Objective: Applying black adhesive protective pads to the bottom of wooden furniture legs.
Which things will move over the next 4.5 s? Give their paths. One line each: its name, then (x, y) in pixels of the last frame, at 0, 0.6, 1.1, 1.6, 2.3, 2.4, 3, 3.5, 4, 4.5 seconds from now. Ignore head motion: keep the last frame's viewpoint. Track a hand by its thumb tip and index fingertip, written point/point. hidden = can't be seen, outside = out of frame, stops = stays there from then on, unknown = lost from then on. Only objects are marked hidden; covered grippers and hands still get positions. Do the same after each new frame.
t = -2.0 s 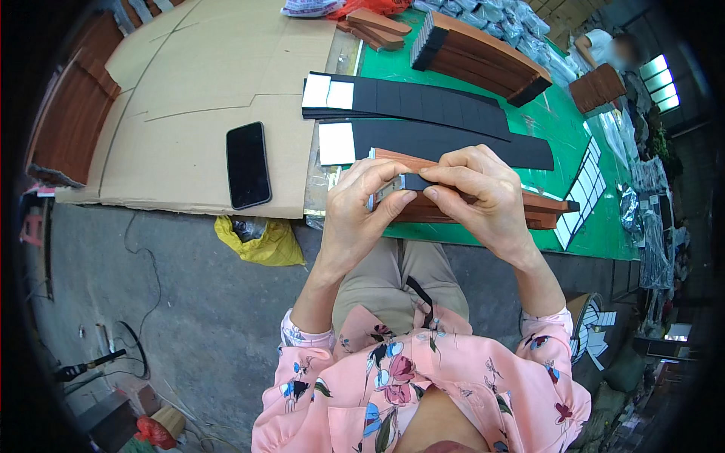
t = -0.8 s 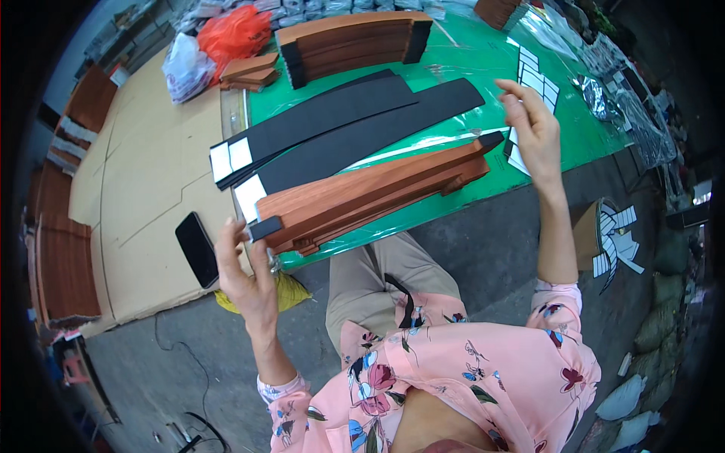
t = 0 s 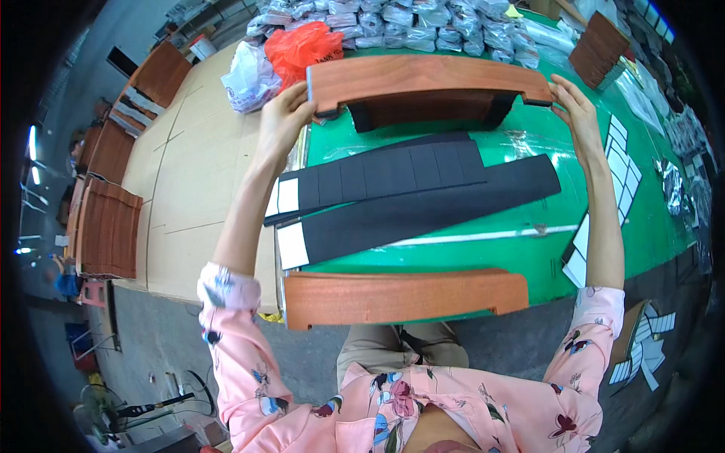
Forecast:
curved wooden furniture leg: (431, 77) (428, 60) (410, 62) stops
sheet of black adhesive pads: (383, 173) (383, 173) (383, 173) (381, 168) (377, 164) (376, 158) (368, 164) stops
left hand: (316, 101)/(311, 84) (334, 78)/(332, 70) (282, 230)/(284, 220) (292, 182)/(294, 173) (290, 170)/(291, 166) (287, 165)/(289, 162) (288, 174)/(288, 170) (288, 178)/(288, 172) (284, 177)/(286, 172) (247, 160)/(253, 158)
right hand: (559, 88)/(550, 79) (526, 65)/(528, 59) (387, 146)/(382, 141) (307, 210)/(309, 208) (334, 254)/(315, 254) (333, 254)/(315, 254) (330, 256)/(319, 253) (329, 252)/(301, 240) (325, 208)/(319, 185) (324, 205)/(320, 185)

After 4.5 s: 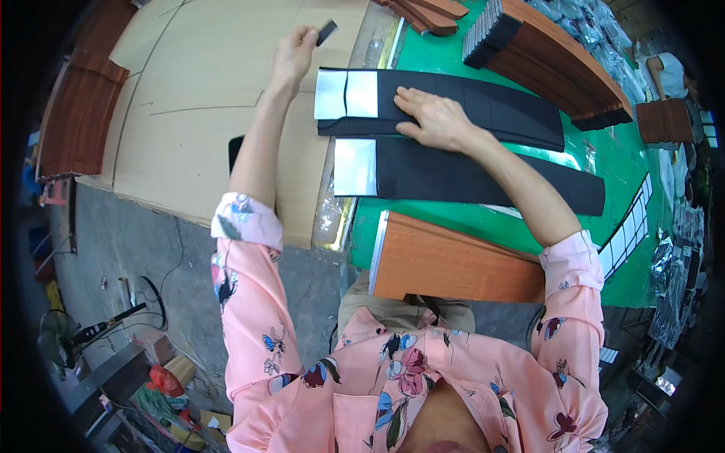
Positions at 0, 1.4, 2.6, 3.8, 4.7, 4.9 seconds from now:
curved wooden furniture leg: (459, 266) (459, 266) (459, 266) (459, 266) (494, 251) (504, 261)
small black adhesive pad: hidden (412, 151) (478, 229) (590, 319) (575, 306) (590, 311)
small black adhesive pad: (326, 33) (374, 222) (421, 262) (317, 323) (333, 291) (338, 302)
small black adhesive pad: hidden hidden hidden (319, 284) (334, 265) (336, 274)
left hand: (319, 34)/(322, 35) (362, 217)/(357, 213) (417, 268)/(442, 251) (326, 339)/(301, 275) (327, 304)/(322, 260) (330, 318)/(327, 270)
right hand: (404, 126)/(402, 99) (409, 163)/(416, 151) (474, 245)/(492, 211) (583, 321)/(601, 308) (570, 310)/(586, 298) (584, 313)/(600, 303)

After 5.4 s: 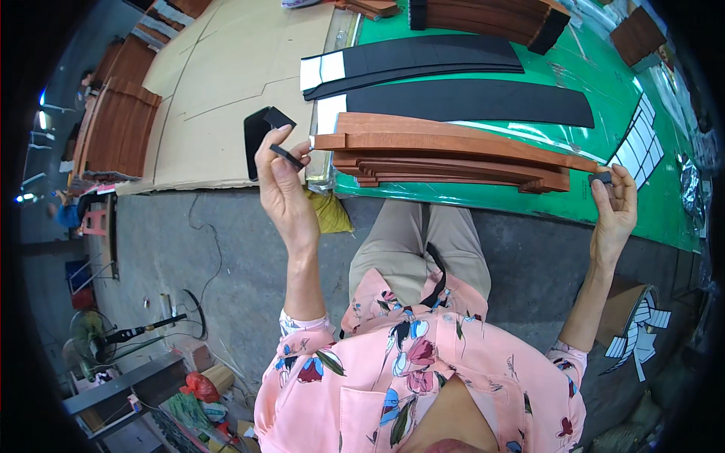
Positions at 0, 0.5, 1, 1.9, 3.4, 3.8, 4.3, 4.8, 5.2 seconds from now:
curved wooden furniture leg: (455, 145) (457, 144) (458, 142) (440, 135) stops
small black adhesive pad: (600, 178) (592, 171) (600, 163) (374, 95) (335, 121) (334, 121) (332, 122) stops
small black adhesive pad: (287, 156) (288, 153) (278, 124) (302, 94) (318, 99) (319, 99) (321, 98) stops
small black adhesive pad: (279, 120) (281, 116) (279, 102) (308, 81) (313, 83) (313, 83) (316, 82) stops
left hand: (275, 159)/(281, 132) (275, 158)/(287, 135) (266, 131)/(284, 117) (291, 103)/(314, 94) (303, 108)/(323, 99) (302, 108)/(324, 100) unknown
right hand: (598, 183)/(613, 166) (590, 176)/(605, 157) (599, 167)/(613, 153) (388, 112)/(398, 84) (360, 134)/(347, 113) unknown

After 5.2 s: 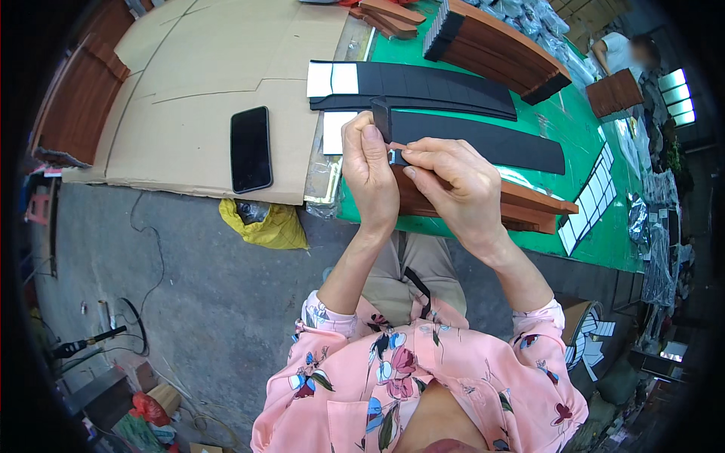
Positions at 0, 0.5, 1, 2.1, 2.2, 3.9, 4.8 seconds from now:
curved wooden furniture leg: (481, 187) (485, 189) (495, 190) (541, 207) (541, 207) (518, 198) (521, 201)
small black adhesive pad: (382, 121) (381, 119) (378, 118) (548, 283) (550, 288) (564, 206) (561, 204)
small black adhesive pad: (381, 103) (379, 102) (375, 103) (548, 219) (551, 222) (573, 161) (580, 166)
left hand: (367, 129)/(380, 122) (368, 124)/(383, 117) (362, 125)/(377, 118) (546, 265)/(536, 214) (548, 267)/(538, 216) (546, 205)/(587, 170) (554, 209)/(590, 171)
right hand: (414, 175)/(414, 157) (430, 178)/(434, 153) (421, 176)/(418, 156) (532, 276)/(550, 264) (536, 277)/(554, 268) (570, 216)/(575, 206) (569, 217)/(571, 200)

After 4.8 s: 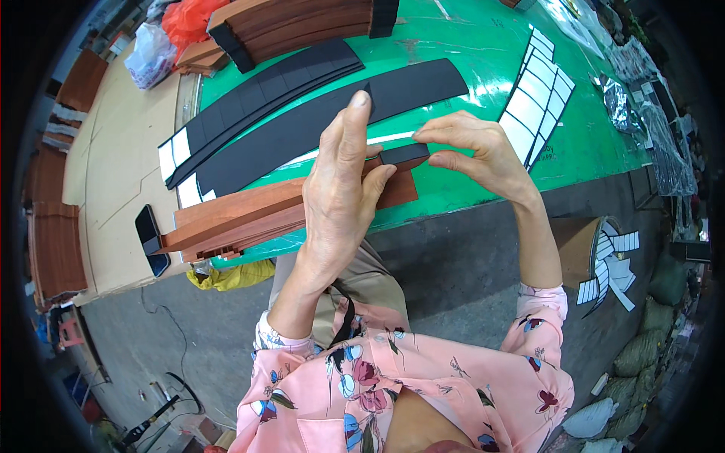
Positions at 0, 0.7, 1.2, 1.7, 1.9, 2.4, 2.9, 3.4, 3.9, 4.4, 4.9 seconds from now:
curved wooden furniture leg: (289, 203) (290, 201) (289, 203) (289, 203) (292, 203) (283, 200) (263, 202) (256, 204) (250, 87) (252, 46) (257, 44)
small black adhesive pad: (153, 245) (153, 245) (153, 245) (153, 245) (153, 245) (153, 245) (154, 246) (153, 248) (128, 166) (131, 127) (130, 135)
small black adhesive pad: (404, 153) (404, 154) (404, 156) (404, 156) (401, 158) (412, 159) (426, 146) (439, 150) (446, 69) (444, 42) (461, 61)
small black adhesive pad: (367, 93) (383, 113) (382, 115) (383, 116) (389, 118) (282, 173) (141, 239) (135, 221) (111, 141) (109, 106) (98, 113)
left hand: (383, 171)/(361, 93) (383, 170)/(351, 92) (382, 170)/(352, 92) (387, 167)/(344, 89) (391, 164)/(342, 84) (310, 219)/(223, 181) (147, 261)/(127, 254) (156, 239)/(120, 231) (139, 162)/(110, 141) (153, 132)/(119, 110) (150, 134)/(104, 115)
right hand: (431, 164)/(420, 139) (425, 165)/(425, 141) (427, 165)/(427, 145) (423, 165)/(424, 138) (418, 158)/(415, 140) (422, 172)/(424, 133) (435, 159)/(435, 134) (454, 136)/(441, 141) (468, 55)/(459, 54) (463, 33)/(461, 29) (477, 54)/(478, 46)

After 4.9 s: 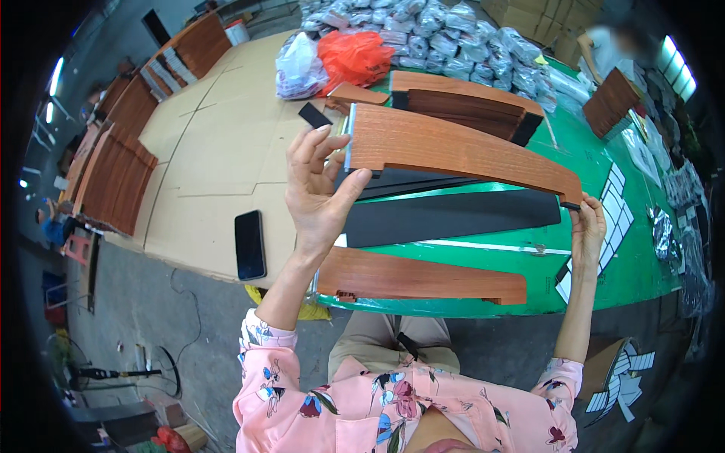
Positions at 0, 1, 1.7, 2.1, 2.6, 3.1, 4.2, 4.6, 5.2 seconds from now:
curved wooden furniture leg: (467, 149) (463, 165) (436, 273) (437, 271) (410, 295) (395, 307) (382, 300) (375, 304) (375, 303)
small black adhesive pad: (365, 172) (361, 153) (332, 273) (333, 276) (336, 275) (306, 296) (295, 303) stops
small black adhesive pad: (572, 206) (578, 203) (550, 256) (553, 256) (528, 281) (467, 329) (461, 324) (451, 329) (451, 326)
small black adhesive pad: (315, 117) (322, 103) (293, 225) (302, 221) (303, 235) (305, 237) (309, 242) (312, 240) (314, 239)
left hand: (369, 178)/(325, 126) (357, 172)/(330, 117) (328, 279)/(304, 229) (334, 279)/(307, 234) (335, 280)/(285, 229) (337, 284)/(292, 229) stops
right hand: (584, 204)/(585, 198) (585, 208)/(582, 195) (553, 265)/(550, 251) (551, 267)/(556, 249) (454, 280)/(449, 263) (346, 288)/(338, 268) (349, 292)/(338, 267) (350, 284)/(345, 267) (351, 287)/(347, 269)

